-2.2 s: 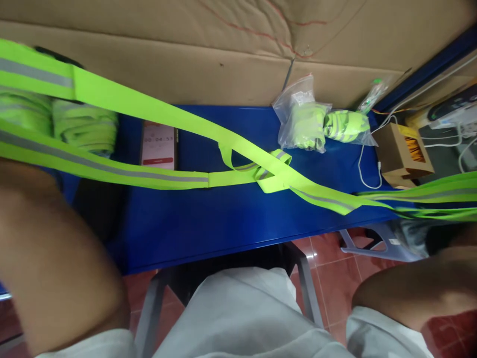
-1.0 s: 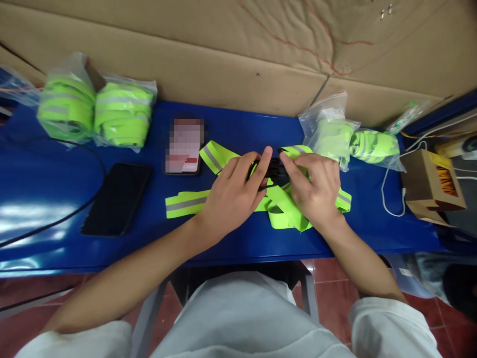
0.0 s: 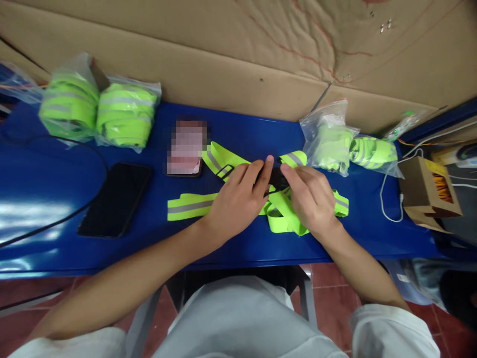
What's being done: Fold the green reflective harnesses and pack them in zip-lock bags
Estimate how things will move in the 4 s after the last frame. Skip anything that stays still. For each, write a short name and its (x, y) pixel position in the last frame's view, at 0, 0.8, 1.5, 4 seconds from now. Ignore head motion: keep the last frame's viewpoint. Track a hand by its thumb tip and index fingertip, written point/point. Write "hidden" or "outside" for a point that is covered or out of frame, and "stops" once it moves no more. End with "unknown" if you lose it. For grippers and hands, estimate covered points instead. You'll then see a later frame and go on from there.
green reflective harness with black buckle: (274, 194) (275, 193) (273, 199) (289, 202)
left hand: (266, 189)/(271, 159) (271, 195)/(274, 172) (262, 189)/(265, 174) (234, 133)/(232, 139)
right hand: (292, 184)/(285, 166) (279, 196)/(277, 166) (289, 193)/(280, 179) (335, 166)/(332, 162)

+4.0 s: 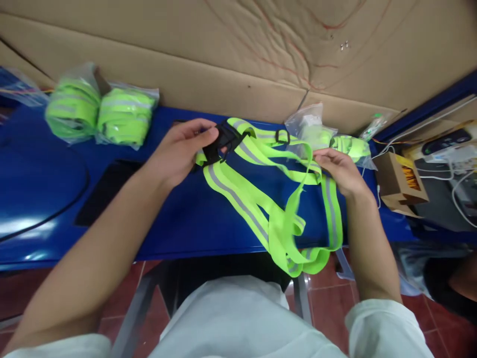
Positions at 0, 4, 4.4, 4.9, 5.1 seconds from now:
green reflective harness with black buckle: (276, 189) (244, 176) (248, 168) (255, 190) (256, 189)
left hand: (224, 126)/(223, 133) (228, 124)/(233, 117) (237, 154)/(246, 80) (245, 156)/(255, 149) (254, 165)/(266, 155)
right hand: (315, 156)/(313, 155) (284, 211)/(294, 145) (290, 178)/(250, 143) (269, 145)/(260, 157) (272, 140)/(264, 150)

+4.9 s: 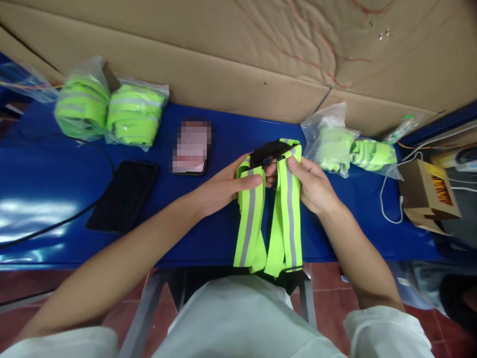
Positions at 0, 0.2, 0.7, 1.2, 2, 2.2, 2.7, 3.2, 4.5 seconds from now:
green reflective harness with black buckle: (270, 204) (270, 203) (260, 208) (258, 207) (250, 217) (253, 210) (258, 211) (252, 222) (252, 230)
left hand: (262, 170)/(270, 156) (271, 179)/(282, 164) (264, 163)/(269, 167) (270, 175)/(266, 179) (279, 204)/(279, 190) (280, 218)/(280, 207) (274, 224)/(277, 224) (276, 223)/(276, 218) (279, 219)/(283, 223)
right hand: (288, 156)/(275, 166) (291, 150)/(280, 158) (281, 162)/(269, 173) (276, 167)/(265, 173) (270, 182)/(267, 181) (274, 172)/(290, 191) (273, 177)/(270, 182) (251, 209)/(251, 178) (268, 172)/(261, 173)

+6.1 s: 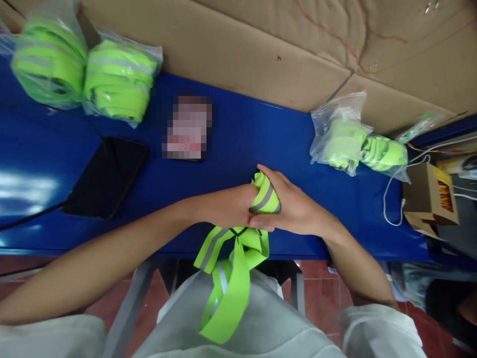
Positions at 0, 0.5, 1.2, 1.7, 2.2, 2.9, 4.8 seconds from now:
green reflective harness with black buckle: (246, 239) (255, 231) (253, 216) (276, 196) (279, 194) (284, 180) (286, 184)
left hand: (272, 228)/(275, 232) (281, 235)/(281, 228) (274, 228)/(276, 216) (255, 215)/(273, 201) (268, 208)/(268, 183) (250, 201)/(261, 203) (249, 208)/(261, 218)
right hand: (250, 226)/(256, 166) (259, 203)/(268, 150) (286, 171)/(274, 176) (308, 152)/(294, 158) (315, 149)/(299, 152) (316, 142)/(301, 148) (312, 151)/(303, 146)

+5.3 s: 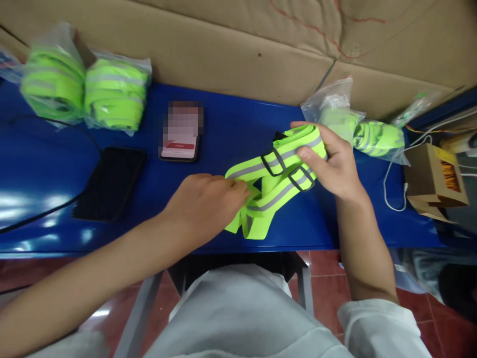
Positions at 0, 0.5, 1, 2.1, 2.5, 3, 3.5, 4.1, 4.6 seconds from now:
green reflective harness with black buckle: (274, 177) (281, 184) (283, 185) (296, 157) (286, 171) (287, 176) (269, 171) (261, 173) (254, 187)
left hand: (246, 193)/(234, 201) (261, 204)/(256, 204) (261, 204)/(258, 207) (253, 191)/(246, 171) (259, 189)/(253, 177) (256, 194)/(251, 198) (245, 179)/(234, 134) (231, 162)/(233, 146) (251, 190)/(256, 179)
right hand: (296, 152)/(291, 127) (289, 164)/(284, 135) (291, 168)/(285, 138) (339, 128)/(327, 114) (327, 132)/(317, 119) (325, 135)/(318, 117) (304, 134)/(297, 127) (288, 150)/(292, 129) (278, 159)/(278, 139)

